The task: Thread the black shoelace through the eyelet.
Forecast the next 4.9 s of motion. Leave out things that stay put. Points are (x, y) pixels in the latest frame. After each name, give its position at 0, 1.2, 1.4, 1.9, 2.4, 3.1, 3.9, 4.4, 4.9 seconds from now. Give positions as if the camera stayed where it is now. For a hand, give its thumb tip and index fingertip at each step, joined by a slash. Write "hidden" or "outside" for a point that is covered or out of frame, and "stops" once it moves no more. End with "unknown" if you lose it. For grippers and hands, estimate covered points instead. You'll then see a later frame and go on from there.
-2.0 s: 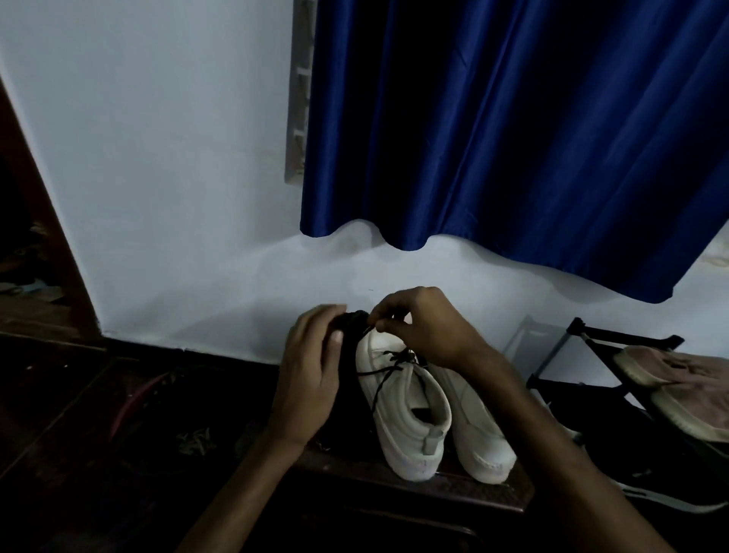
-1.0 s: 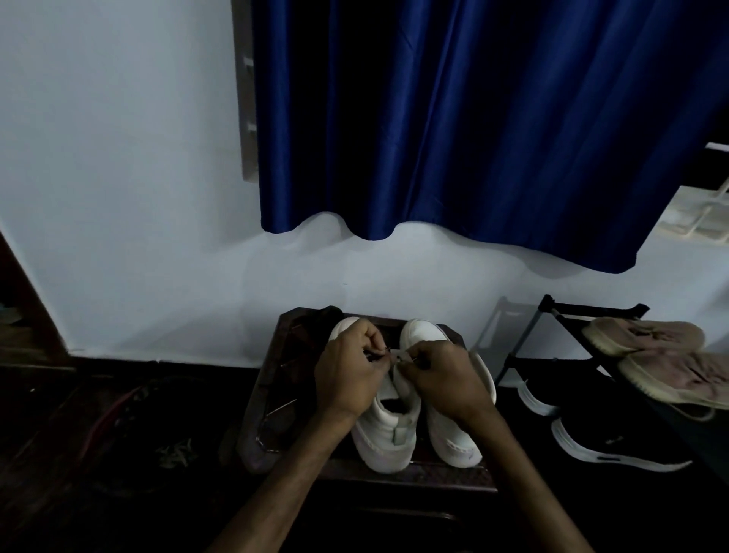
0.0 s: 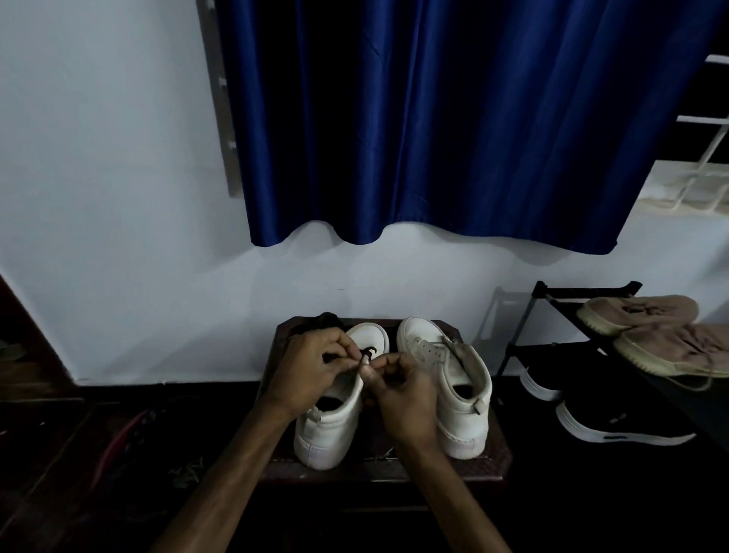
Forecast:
white sneaker: (338, 399) (373, 386) (373, 389) (375, 384) (370, 383) (389, 311) stops
black shoelace: (366, 356) (366, 362) (365, 363) (364, 362) (359, 360) (361, 348) (372, 254) (378, 231) (387, 296)
left hand: (353, 364)/(355, 358) (361, 368)/(352, 353) (360, 368)/(353, 353) (359, 368)/(353, 350) (353, 372)/(343, 346) (320, 345)/(332, 365) (351, 144)/(366, 133) (373, 79)/(371, 70) (334, 177)/(352, 179)
right hand: (361, 371)/(370, 370) (381, 401)/(380, 392) (392, 422)/(398, 413) (387, 422)/(390, 412) (382, 408)/(381, 398) (392, 371)/(402, 372) (394, 124)/(381, 142) (408, 84)/(396, 92) (410, 138)/(393, 150)

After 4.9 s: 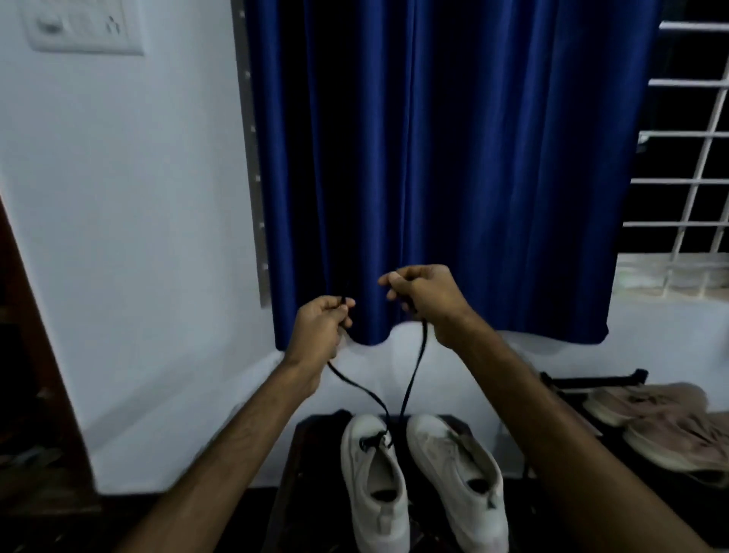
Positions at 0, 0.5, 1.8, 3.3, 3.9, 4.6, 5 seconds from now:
black shoelace: (385, 399) (382, 442) (372, 340) (376, 365) (364, 423) (373, 440) (381, 440)
left hand: (341, 306)/(354, 307) (350, 394)/(358, 396) (359, 239)/(359, 235) (375, 257)/(370, 270) (374, 345)/(382, 366) (372, 415)/(375, 423) (374, 428)/(374, 432)
right hand: (394, 277)/(383, 286) (393, 382)/(384, 389) (373, 240)/(369, 237) (372, 259)/(365, 262) (379, 333)/(371, 369) (378, 419)/(382, 424) (380, 412)/(377, 439)

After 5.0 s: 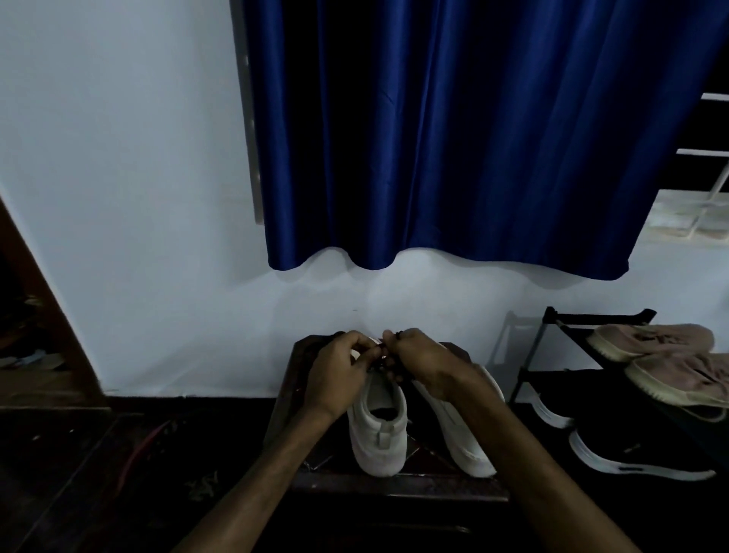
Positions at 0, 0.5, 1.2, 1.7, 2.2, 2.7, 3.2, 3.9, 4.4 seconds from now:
black shoelace: (384, 359) (384, 358) (378, 385) (374, 372) (369, 374) (387, 324) (390, 302) (386, 328) (371, 346)
left hand: (377, 347)/(377, 351) (384, 349)/(375, 344) (372, 364)/(367, 358) (370, 374)/(374, 362) (388, 388)/(379, 364) (391, 345)/(387, 330) (372, 302)/(381, 325) (389, 319)/(392, 340) (377, 342)/(373, 343)
right hand: (384, 332)/(380, 358) (391, 336)/(376, 352) (377, 389)/(389, 397) (382, 411)/(383, 402) (387, 372)/(387, 384) (382, 311)/(376, 311) (435, 261)/(445, 287) (387, 295)/(374, 302) (377, 333)/(360, 330)

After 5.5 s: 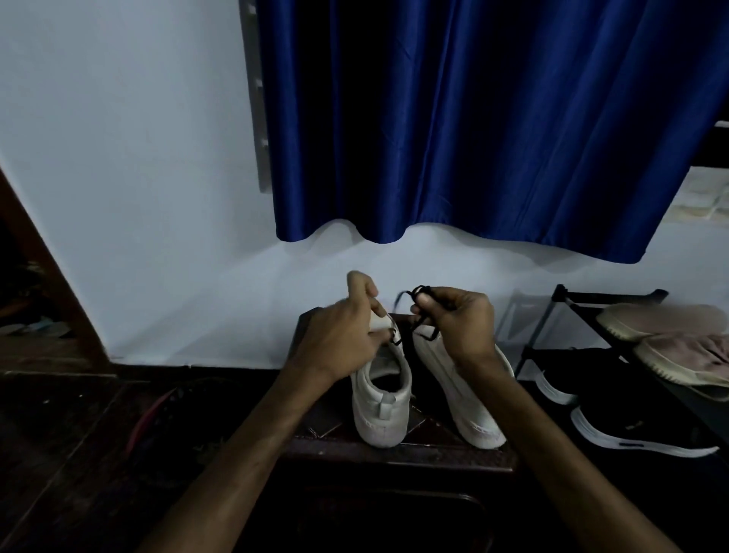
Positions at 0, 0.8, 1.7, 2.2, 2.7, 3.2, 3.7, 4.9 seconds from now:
white sneaker: (382, 382) (379, 380) (374, 377) (374, 372) (344, 358) stops
white sneaker: (462, 388) (462, 388) (462, 388) (462, 388) (462, 388) (465, 378) (418, 394) (412, 397)
black shoelace: (417, 310) (382, 341) (347, 325) stops
black shoelace: (338, 311) (338, 311) (338, 311) (348, 318) (327, 278) (381, 307) (390, 314) (415, 291)
left hand: (392, 331)/(378, 296) (369, 346)/(366, 334) (356, 348)/(356, 326) (349, 327)/(356, 312) (322, 291)/(323, 285) (377, 319)/(380, 309) (378, 324)/(381, 315) (394, 278)/(394, 289)
right hand: (419, 297)/(413, 295) (384, 396)/(385, 384) (369, 384)/(378, 384) (360, 412)/(378, 406) (326, 388)/(333, 378) (477, 355)/(472, 338) (430, 377)/(433, 369) (444, 286)/(442, 286)

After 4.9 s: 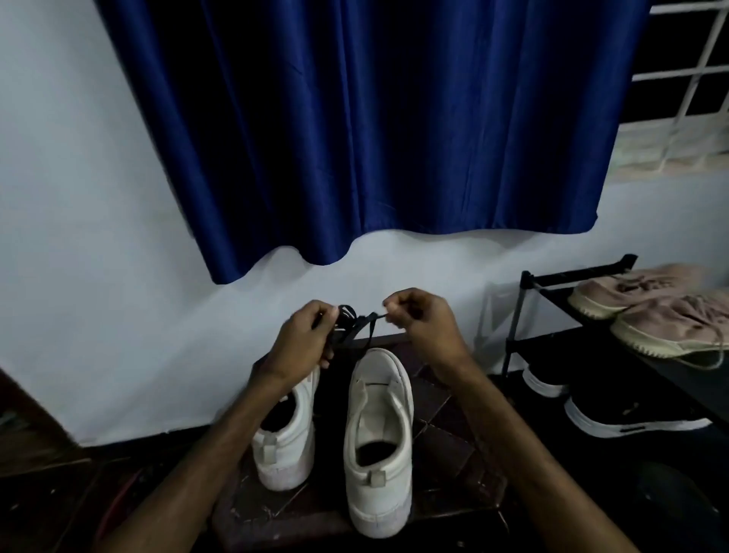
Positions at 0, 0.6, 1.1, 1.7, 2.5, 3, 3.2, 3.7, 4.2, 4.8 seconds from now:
black shoelace: (352, 323) (367, 339) (424, 321) (393, 355) (400, 359) (393, 358) (396, 358) (383, 356) (365, 359) (364, 362)
left hand: (334, 309)/(337, 321) (340, 337)/(339, 341) (402, 329)/(403, 344) (358, 347)/(359, 339) (388, 380)/(394, 379) (390, 378)/(394, 379) (388, 376)/(387, 380) (374, 362)/(369, 364) (386, 380)/(367, 396) (340, 387)/(353, 389)
right hand: (389, 307)/(385, 308) (444, 331)/(439, 334) (484, 294)/(467, 310) (445, 323)/(450, 323) (411, 381)/(408, 385) (402, 380)/(401, 376) (403, 380)/(404, 381) (385, 373)/(386, 373) (378, 357)/(381, 361) (364, 384)/(369, 384)

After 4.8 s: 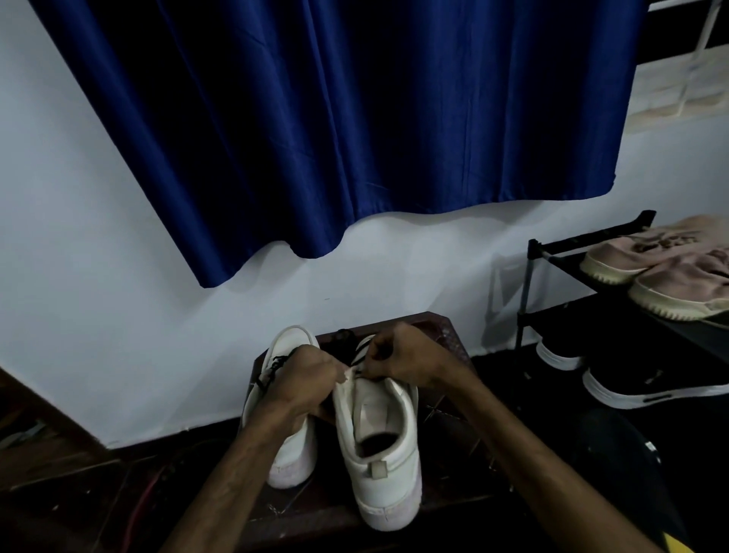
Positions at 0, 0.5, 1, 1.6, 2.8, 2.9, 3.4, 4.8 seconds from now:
white sneaker: (378, 430) (386, 434) (397, 436) (401, 437) (400, 439) (401, 439) (399, 435) (378, 422)
black shoelace: (360, 351) (360, 350) (367, 346) (378, 369) (364, 372) (364, 372) (375, 374) (341, 344)
left hand: (338, 379)/(351, 380) (348, 369)/(359, 377) (355, 365)/(348, 368) (360, 376)/(365, 378) (365, 378)/(370, 373) (364, 377)/(365, 378) (331, 362)/(334, 361) (288, 299)/(297, 313)
right hand: (363, 374)/(368, 373) (362, 372)/(367, 373) (365, 345)/(376, 368) (376, 396)/(377, 394) (388, 372)/(382, 375) (383, 372)/(381, 374) (401, 368)/(387, 364) (414, 370)/(394, 352)

